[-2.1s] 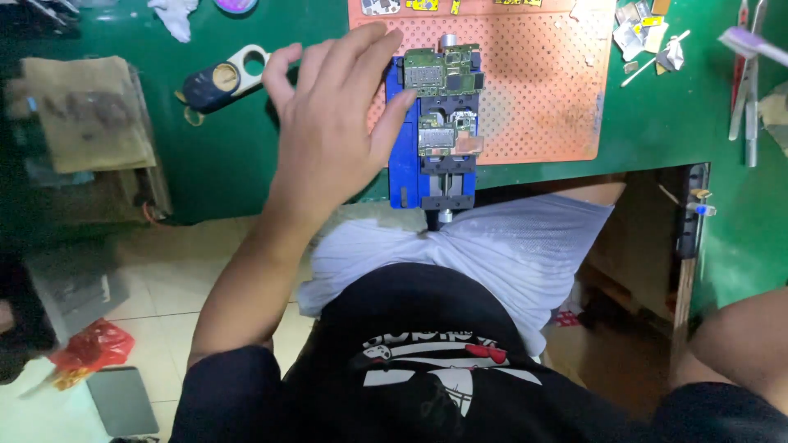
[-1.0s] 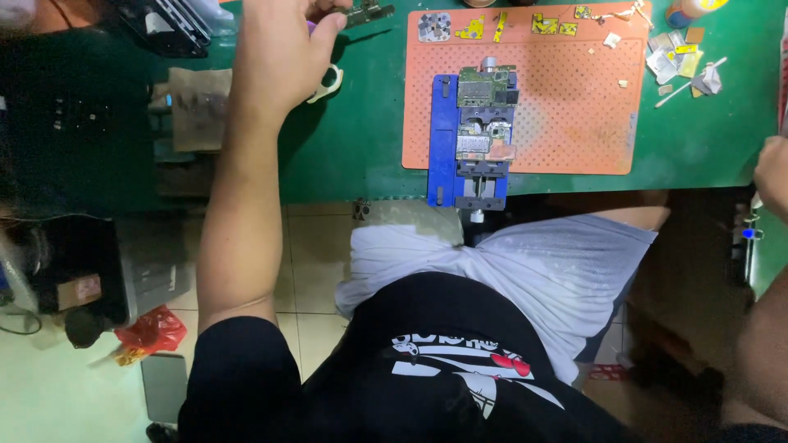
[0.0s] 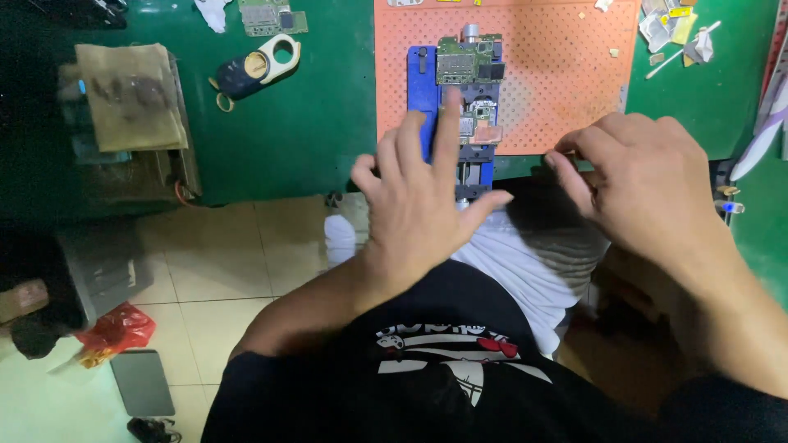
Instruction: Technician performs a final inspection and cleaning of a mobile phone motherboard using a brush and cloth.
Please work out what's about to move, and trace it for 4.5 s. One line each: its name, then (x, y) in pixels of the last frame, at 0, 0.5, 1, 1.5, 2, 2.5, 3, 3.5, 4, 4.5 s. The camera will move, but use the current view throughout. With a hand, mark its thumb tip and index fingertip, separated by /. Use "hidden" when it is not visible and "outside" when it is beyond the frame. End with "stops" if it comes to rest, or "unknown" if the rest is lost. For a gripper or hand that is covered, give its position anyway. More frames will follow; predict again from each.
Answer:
blue circuit board holder: (458, 119) (456, 115) (458, 99) (443, 96) (441, 97) (439, 97) (459, 92) stops
phone motherboard with copper shield: (478, 123) (464, 137) (449, 109) (448, 108) (443, 110) (437, 113) (475, 120) (498, 144) (578, 150) outside
crumpled white cloth: (212, 12) (212, 12) (212, 12) (212, 12) (212, 12) (212, 12) (212, 12) (212, 12) outside outside
left hand: (506, 188)/(453, 95) (450, 184)/(452, 95) (403, 156)/(461, 44) (369, 127)/(358, 69) (362, 125)/(366, 81) (375, 146)/(367, 113) (288, 65)/(286, 36) (419, 103)/(418, 74) (215, 3)/outside (569, 3)/outside
right hand: (553, 158)/(570, 154) (557, 137)/(571, 122) (523, 141)/(513, 54) (470, 158)/(466, 58) (440, 156)/(442, 61) (438, 144)/(443, 69) (470, 160)/(487, 66) (482, 197)/(517, 75) (549, 209)/(601, 88) outside/(787, 51)

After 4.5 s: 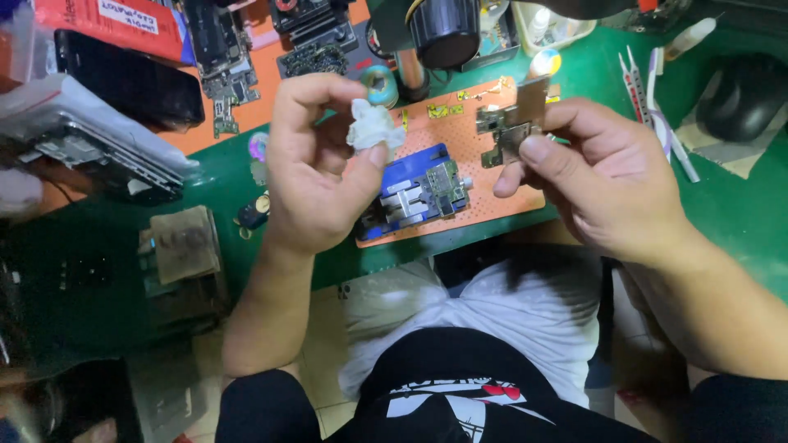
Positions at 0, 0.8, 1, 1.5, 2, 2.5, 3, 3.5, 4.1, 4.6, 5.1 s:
phone motherboard with copper shield: (515, 126) (477, 151) (478, 152) (467, 156) (456, 163) (472, 172) (470, 170) (477, 164) (424, 161) (440, 169) (424, 161)
crumpled white cloth: (373, 128) (424, 156) (439, 159) (439, 161) (440, 176) (452, 178) (461, 184) (499, 174) (498, 174) (458, 181) (493, 154)
left hand: (375, 150)/(349, 114) (417, 172)/(393, 159) (434, 181)/(407, 166) (435, 177)/(427, 143) (434, 180)/(431, 162) (442, 178)/(426, 163) (449, 178)/(444, 169) (448, 202)/(433, 141) (442, 223)/(384, 111) (446, 221)/(407, 111) (442, 219)/(368, 114)
right hand: (536, 140)/(524, 138) (496, 174)/(504, 142) (495, 174)/(507, 141) (486, 175)/(501, 152) (478, 188)/(485, 151) (463, 185)/(475, 174) (470, 190)/(488, 154) (482, 174)/(483, 165) (489, 186)/(493, 157) (486, 211)/(457, 187) (497, 162)/(505, 151)

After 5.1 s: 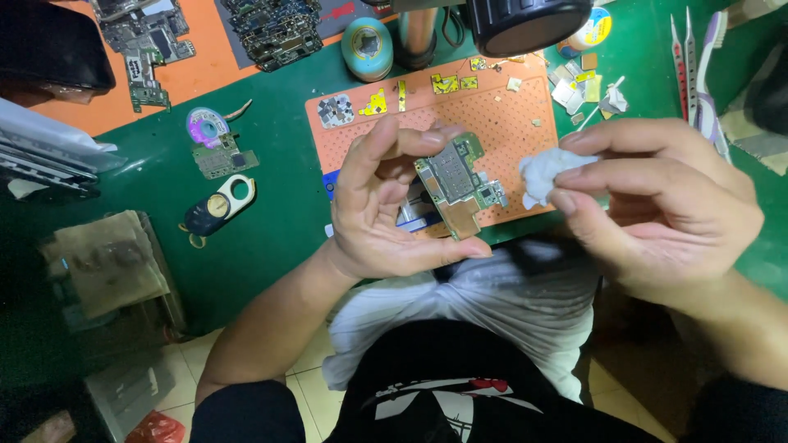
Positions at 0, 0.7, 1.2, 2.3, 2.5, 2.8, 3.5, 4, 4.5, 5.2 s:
phone motherboard with copper shield: (459, 185) (479, 237) (464, 207) (477, 222) (479, 226) (478, 229) (461, 227) (478, 236) (472, 199) (486, 192)
crumpled white cloth: (550, 172) (534, 228) (513, 219) (506, 209) (503, 199) (503, 200) (497, 210) (501, 203) (664, 148) (685, 85)
left hand: (477, 257)/(381, 118) (476, 276)/(494, 180) (457, 261)/(439, 180) (471, 264)/(459, 210) (480, 269)/(471, 220) (479, 270)/(465, 222) (463, 277)/(444, 208) (484, 275)/(469, 216) (464, 256)/(440, 195) (482, 228)/(424, 164)
right hand: (560, 188)/(573, 174) (518, 235)/(526, 203) (543, 226)/(539, 199) (521, 218)/(536, 206) (514, 216)/(517, 213) (506, 224)/(513, 218) (509, 233)/(509, 220) (519, 240)/(497, 223) (700, 152)/(681, 139) outside

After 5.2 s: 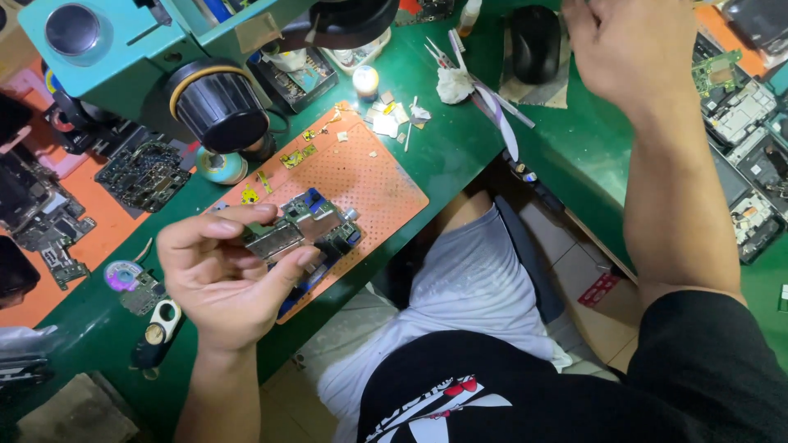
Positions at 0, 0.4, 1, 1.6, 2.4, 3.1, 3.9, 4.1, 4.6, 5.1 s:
phone motherboard with copper shield: (293, 230) (267, 215) (375, 210) (428, 231) (432, 238) (439, 234) (432, 233) (431, 232) (431, 235) (419, 251)
gray-green rubber air blower: hidden hidden (601, 25) (435, 202) (457, 243) (487, 237) (470, 247) (461, 245) (490, 234) (494, 174)
left hand: (308, 255)/(230, 233) (268, 232)/(144, 161) (393, 229)/(381, 179) (446, 249)/(439, 197) (449, 259)/(443, 209) (455, 262)/(446, 206) (452, 254)/(433, 208) (450, 252)/(432, 205) (450, 253)/(432, 207) (435, 280)/(434, 228)
right hand: (581, 13)/(593, 26) outside/(605, 23) (600, 29)/(631, 21) (554, 158)/(489, 184) (541, 244)/(569, 242) (516, 276)/(556, 244) (499, 279)/(549, 258) (539, 229)/(544, 243) (557, 224)/(578, 225) (618, 35)/(634, 37)

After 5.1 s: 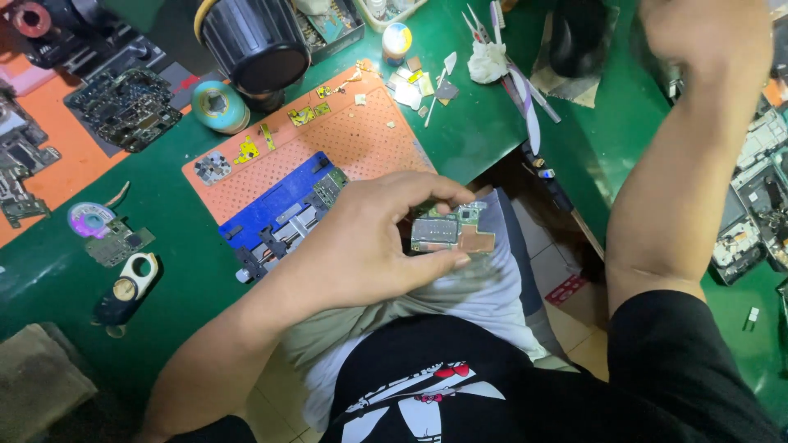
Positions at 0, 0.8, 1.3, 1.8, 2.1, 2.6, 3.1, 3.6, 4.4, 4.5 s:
phone motherboard with copper shield: (451, 230) (416, 178) (418, 192) (416, 179) (410, 185) (407, 183) (409, 177) (424, 184) (430, 166) (430, 165)
crumpled white cloth: (488, 62) (512, 79) (456, 188) (485, 151) (451, 167) (444, 152) (441, 144) (447, 165) (497, 147) (494, 152)
gray-green rubber air blower: (593, 152) (622, 28) stops
left hand: (464, 263)/(470, 207) (438, 202)/(423, 145) (439, 203)/(430, 149) (442, 207)/(428, 141) (443, 204)/(428, 149) (425, 184)/(424, 148) (423, 180)/(427, 138) (427, 196)/(444, 143) (430, 183)/(436, 135) (429, 182)/(433, 132)
right hand: (659, 33)/(678, 37) (491, 89)/(500, 62) (447, 178)/(450, 163) (480, 192)/(498, 133) (455, 178)/(452, 162) (447, 185)/(433, 159) (447, 174)/(442, 162) (454, 170)/(454, 158) (511, 123)/(513, 118) (518, 119)/(518, 116)

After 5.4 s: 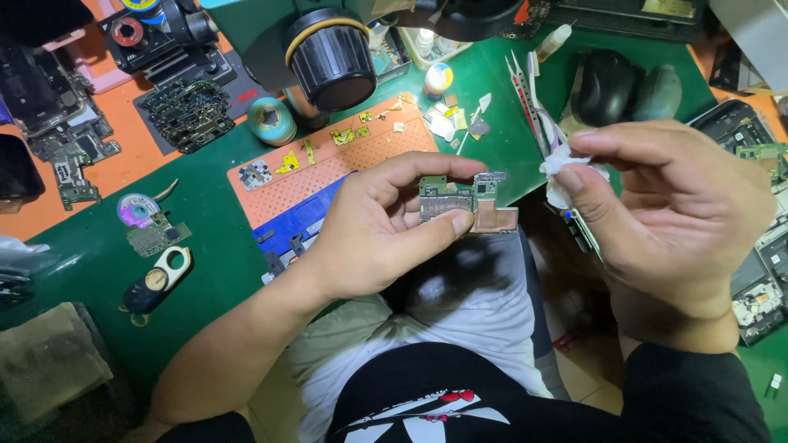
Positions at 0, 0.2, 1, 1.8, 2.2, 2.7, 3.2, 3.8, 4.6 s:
phone motherboard with copper shield: (468, 204) (468, 204) (456, 211) (469, 206) (467, 210) (471, 218) (481, 224) stops
crumpled white cloth: (561, 170) (535, 184) (491, 186) (534, 173) (500, 181) (498, 187) (564, 167) (548, 197) (549, 189)
left hand: (465, 220)/(475, 174) (465, 220)/(476, 174) (468, 219)/(477, 177) (473, 228)/(483, 171) (478, 241)/(483, 168) (480, 255)/(488, 182) (482, 261)/(494, 189) (481, 268)/(496, 181) (473, 261)/(489, 172)
right hand: (559, 157)/(591, 134) (534, 168)/(551, 160) (478, 196)/(484, 190) (547, 181)/(555, 161) (514, 192)/(516, 185) (507, 199)/(506, 188) (592, 162)/(620, 146) (529, 195)/(520, 168) (512, 206)/(504, 198)

